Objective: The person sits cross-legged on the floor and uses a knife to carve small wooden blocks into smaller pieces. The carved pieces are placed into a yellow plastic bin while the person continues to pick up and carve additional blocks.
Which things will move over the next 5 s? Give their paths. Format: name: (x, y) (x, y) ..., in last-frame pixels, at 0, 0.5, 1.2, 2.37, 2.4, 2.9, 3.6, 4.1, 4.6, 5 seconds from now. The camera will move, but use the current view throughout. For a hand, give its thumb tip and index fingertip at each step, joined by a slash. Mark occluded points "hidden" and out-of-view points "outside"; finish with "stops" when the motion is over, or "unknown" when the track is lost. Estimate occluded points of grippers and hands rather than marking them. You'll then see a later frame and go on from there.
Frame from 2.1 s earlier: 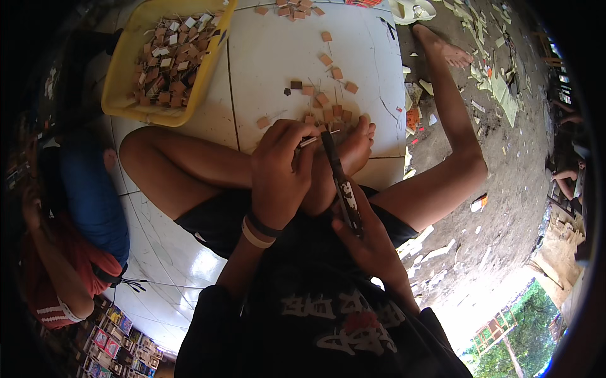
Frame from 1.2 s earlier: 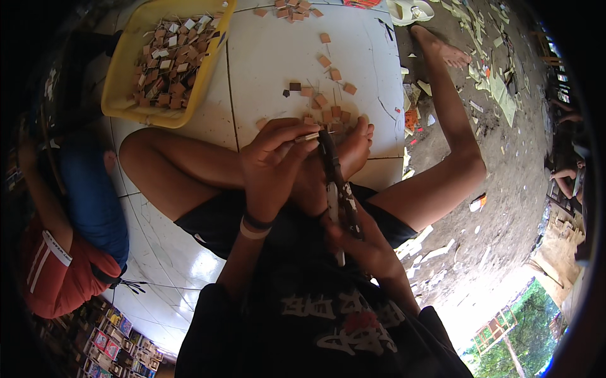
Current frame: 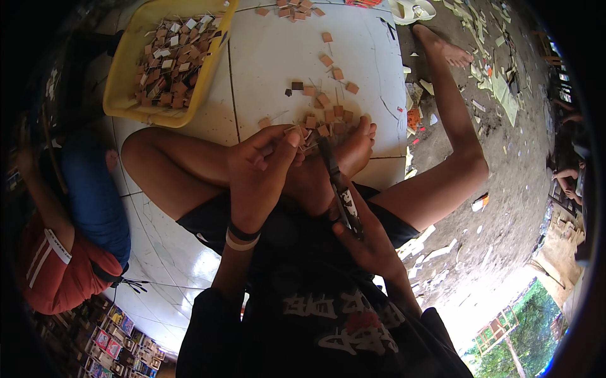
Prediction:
dark metal pliers with worn handles: (338, 183) (338, 188) (340, 190) (342, 191) (342, 190) (366, 175) (374, 168) (367, 167) (363, 163) (355, 164)
small wooden square with wire: (301, 135) (293, 139) (305, 133) (319, 150) (321, 151) (324, 155) hidden hidden hidden hidden
small wooden square with wire: (327, 37) (327, 37) (327, 37) (327, 37) (327, 37) (327, 37) (327, 37) (327, 37) (316, 87) (324, 116)
left hand: (295, 134)/(301, 132) (318, 144)/(318, 127) (304, 137)/(304, 126) (317, 160)/(318, 143) (317, 160)/(318, 144) (317, 158)/(316, 145) (320, 64)/(326, 56) (319, 36)/(325, 24) (319, 92)/(317, 76) (324, 125)/(325, 109)
right hand: (333, 228)/(342, 177) (332, 229)/(340, 180) (339, 231)/(337, 195) (335, 240)/(326, 219) (334, 239)/(324, 219) (352, 204)/(363, 182) (360, 198)/(367, 176) (356, 197)/(360, 177) (350, 202)/(357, 168) (341, 210)/(346, 175)

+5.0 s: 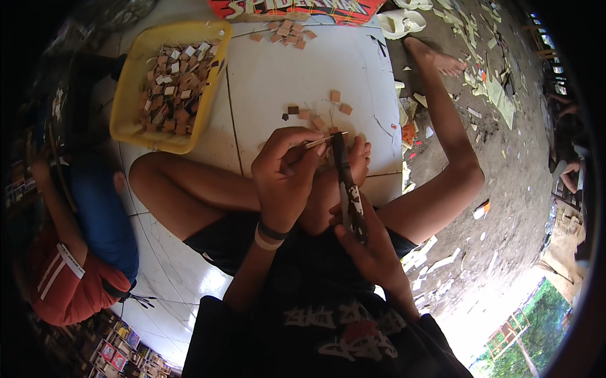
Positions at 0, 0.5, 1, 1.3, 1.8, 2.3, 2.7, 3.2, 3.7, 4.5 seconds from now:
dark metal pliers with worn handles: (348, 184) (348, 186) (344, 189) (334, 185) (345, 189) (341, 196) (343, 197) (338, 213) (348, 201) (342, 208)
small wooden square with wire: (315, 143) (314, 144) (311, 147) (308, 154) (285, 142) (292, 150) (294, 151) (298, 158) (303, 154) (315, 168)
left hand: (317, 150)/(317, 135) (315, 149)/(316, 132) (318, 152)/(316, 134) (306, 155)/(308, 142) (288, 146)/(289, 128) (298, 157)/(295, 135) (301, 158)/(300, 136) (318, 172)/(322, 155) (309, 162)/(311, 151) (320, 176)/(321, 160)
right hand: (337, 229)/(341, 195) (337, 231)/(348, 187) (332, 239)/(339, 196) (344, 222)/(349, 176) (341, 227)/(353, 179) (337, 240)/(347, 187) (339, 237)/(349, 186) (346, 263)/(325, 245) (343, 243)/(333, 214) (341, 254)/(329, 226)

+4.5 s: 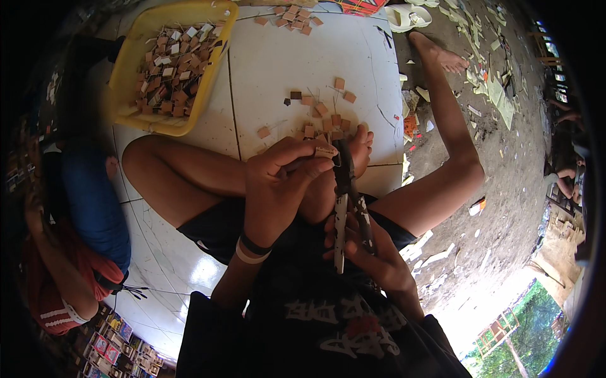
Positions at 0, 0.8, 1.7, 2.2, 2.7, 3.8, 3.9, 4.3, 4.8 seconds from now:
dark metal pliers with worn handles: (347, 196) (352, 152) (384, 151) (536, 140) (512, 134) (539, 195) (539, 196) (535, 195) (534, 192)
left hand: (326, 162)/(327, 146) (331, 162)/(327, 150) (313, 138)/(311, 130) (304, 120)/(301, 113) (304, 123)/(304, 122) (339, 142)/(351, 132) (336, 135)/(345, 125) (347, 110)/(354, 105) (328, 144)/(331, 141)
right hand: (345, 244)/(332, 215) (349, 191)/(354, 169) (373, 169)/(377, 153) (525, 155)/(534, 149) (510, 142)/(501, 151) (526, 231)/(534, 211) (527, 233)/(535, 215) (524, 232)/(532, 213) (523, 230)/(529, 210)

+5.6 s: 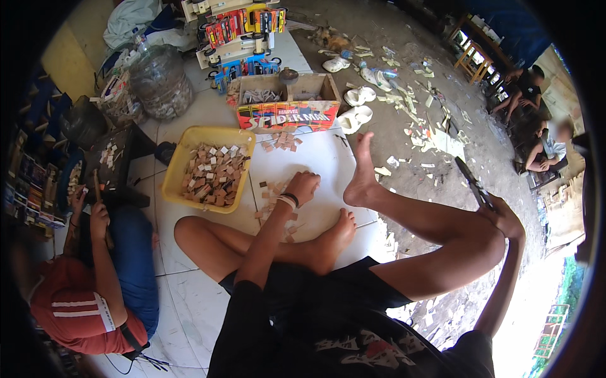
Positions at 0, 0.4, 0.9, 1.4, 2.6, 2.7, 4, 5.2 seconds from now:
dark metal pliers with worn handles: (474, 184) (472, 196) (424, 175) (395, 117) (332, 245) (332, 245) (320, 255) (323, 250)
small wooden square with wire: (313, 176) (309, 150) (278, 247) (227, 228) (288, 169) (287, 169) (282, 162) (278, 167)
left hand: (313, 185)/(316, 184) (307, 153)/(308, 150) (258, 256)/(264, 253) (230, 238)/(227, 232) (303, 225)/(303, 210) (302, 225)/(303, 210) (298, 225)/(295, 213) (286, 223)/(283, 215)
right hand: (480, 211)/(480, 205) (479, 222)/(475, 209) (449, 196)/(427, 177) (401, 132)/(383, 103) (340, 271)/(332, 238) (339, 269)/(333, 238) (325, 284)/(317, 247) (330, 275)/(324, 238)

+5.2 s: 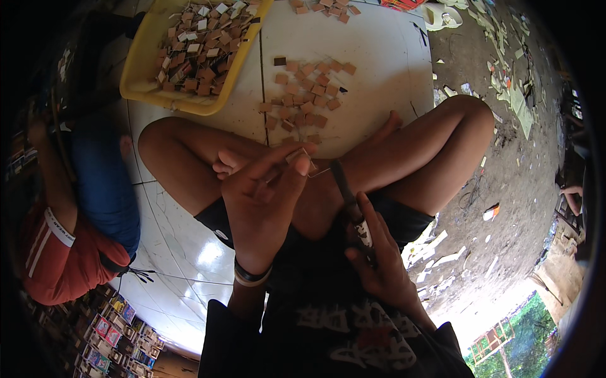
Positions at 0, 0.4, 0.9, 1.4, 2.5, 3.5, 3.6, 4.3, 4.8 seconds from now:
dark metal pliers with worn handles: (353, 210) (352, 213) (347, 223) (360, 220) (390, 184) (375, 176) (372, 177) (366, 191) (361, 190)
small wooden square with wire: (297, 157) (302, 162) (303, 157) (324, 174) (329, 157) (330, 24) stops
left hand: (303, 164)/(301, 142) (336, 170)/(323, 134) (315, 173)/(316, 146) (334, 191)/(334, 164) (338, 161)/(330, 145) (298, 117)/(303, 105) (302, 121)/(308, 108) (329, 159)/(338, 141) (323, 157)/(331, 137)
right hand: (349, 250)/(361, 194) (343, 251)/(360, 196) (349, 282)/(338, 218) (363, 280)/(358, 214) (369, 220)/(378, 196) (364, 217)/(370, 181) (363, 219)/(370, 182) (360, 233)/(367, 193) (356, 233)/(363, 193)

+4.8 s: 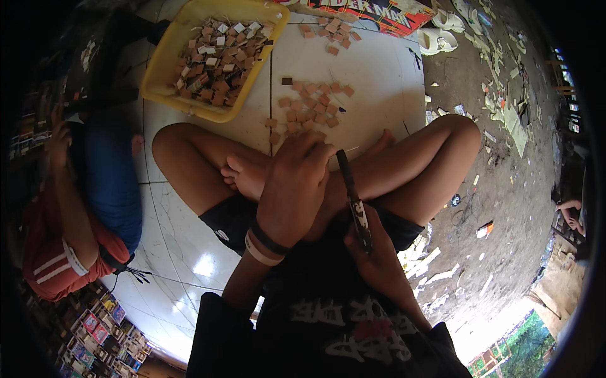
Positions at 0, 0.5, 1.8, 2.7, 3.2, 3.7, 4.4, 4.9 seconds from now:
dark metal pliers with worn handles: (354, 198) (342, 207) (365, 207) (363, 211) (363, 213) (349, 230) (358, 216) (358, 215)
small wooden square with wire: hidden (322, 155) (322, 155) (324, 156) (325, 163) (313, 176) (338, 185) (343, 186)
left hand: (321, 165)/(328, 148) (331, 161)/(333, 140) (328, 167)/(325, 149) (328, 164)/(326, 149) (345, 176)/(341, 153) (335, 192)/(332, 162) (325, 186)/(334, 169) (330, 186)/(340, 169)
right hand: (349, 238)/(356, 201) (338, 253)/(335, 217) (360, 242)/(376, 192) (358, 243)/(374, 195) (356, 245)/(370, 197) (346, 282)/(335, 266) (352, 267)/(343, 227) (350, 268)/(342, 230)

